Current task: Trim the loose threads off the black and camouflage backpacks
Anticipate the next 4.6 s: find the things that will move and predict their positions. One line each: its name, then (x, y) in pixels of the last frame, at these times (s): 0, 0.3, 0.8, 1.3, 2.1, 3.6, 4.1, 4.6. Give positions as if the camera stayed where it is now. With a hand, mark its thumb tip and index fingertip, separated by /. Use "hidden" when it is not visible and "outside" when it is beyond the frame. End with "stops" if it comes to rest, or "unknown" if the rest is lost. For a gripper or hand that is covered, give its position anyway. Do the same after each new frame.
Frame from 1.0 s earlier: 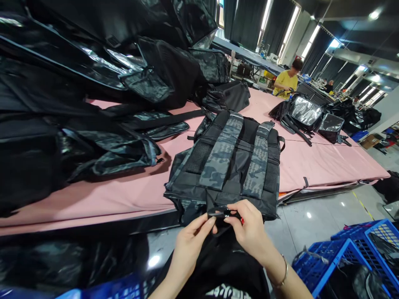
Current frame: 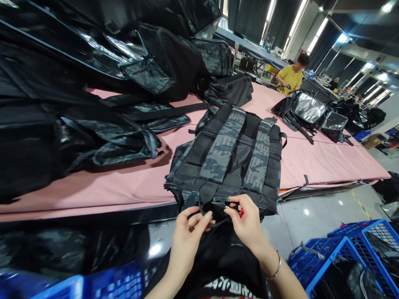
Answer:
black and camouflage backpack: (228, 159) (227, 159) (227, 159) (233, 155) (236, 160) (236, 158) (235, 159) (232, 159)
red-handled thread snips: (232, 206) (230, 209) (227, 211) (262, 208) (257, 226) (255, 224) (256, 222) (247, 232)
left hand: (211, 215)/(202, 211) (211, 217)/(212, 214) (211, 218)/(211, 211) (217, 220)/(216, 207) (241, 222)/(238, 219) (240, 221)/(237, 216) (238, 225)/(235, 217) (237, 228)/(236, 233)
right hand: (230, 209)/(228, 203) (230, 214)/(228, 208) (228, 212)/(224, 213) (258, 211)/(259, 205) (252, 228)/(255, 220) (251, 226)/(253, 220) (252, 223)/(252, 220) (240, 212)/(244, 222)

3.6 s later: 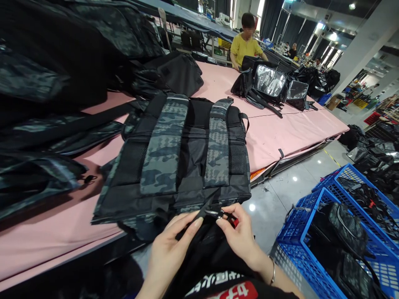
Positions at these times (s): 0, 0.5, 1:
red-handled thread snips: (224, 217) (225, 215) (216, 229)
left hand: (202, 223)/(202, 217) (202, 227)/(199, 220) (200, 232)/(202, 236)
right hand: (220, 221)/(222, 214) (221, 217)/(220, 215) (202, 213)/(212, 220)

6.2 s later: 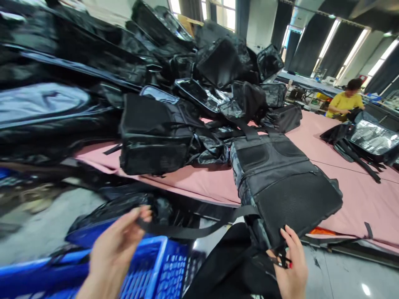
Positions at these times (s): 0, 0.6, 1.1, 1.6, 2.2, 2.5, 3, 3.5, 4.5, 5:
red-handled thread snips: (282, 261) (287, 259) (279, 257) (284, 264) (283, 259) (281, 258) (293, 261) (285, 264) (286, 256) (293, 263)
left hand: (159, 204)/(160, 209) (268, 249)/(256, 261) (265, 248)/(252, 264) (266, 251)/(252, 265) (271, 257)/(254, 270) (272, 260)/(254, 271) (271, 262)/(258, 275) (272, 264)/(269, 267) (264, 248)/(261, 248) (272, 252)/(269, 260)
right hand: (277, 249)/(282, 232) (287, 268)/(285, 251) (282, 265)/(278, 249) (284, 268)/(279, 257) (282, 266)/(279, 250) (284, 265)/(279, 252) (284, 267)/(282, 250) (276, 250)/(279, 257) (286, 262)/(284, 252) (285, 256)/(280, 250)

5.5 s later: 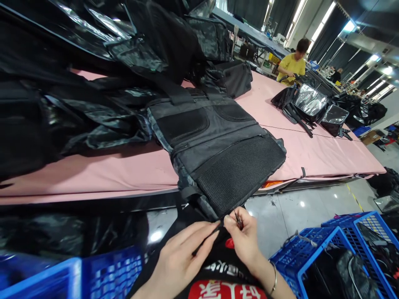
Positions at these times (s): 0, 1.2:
red-handled thread snips: (237, 226) (226, 225)
left hand: (213, 238)/(218, 226) (210, 232)/(209, 243)
right hand: (226, 219)/(233, 231) (231, 228)/(225, 222)

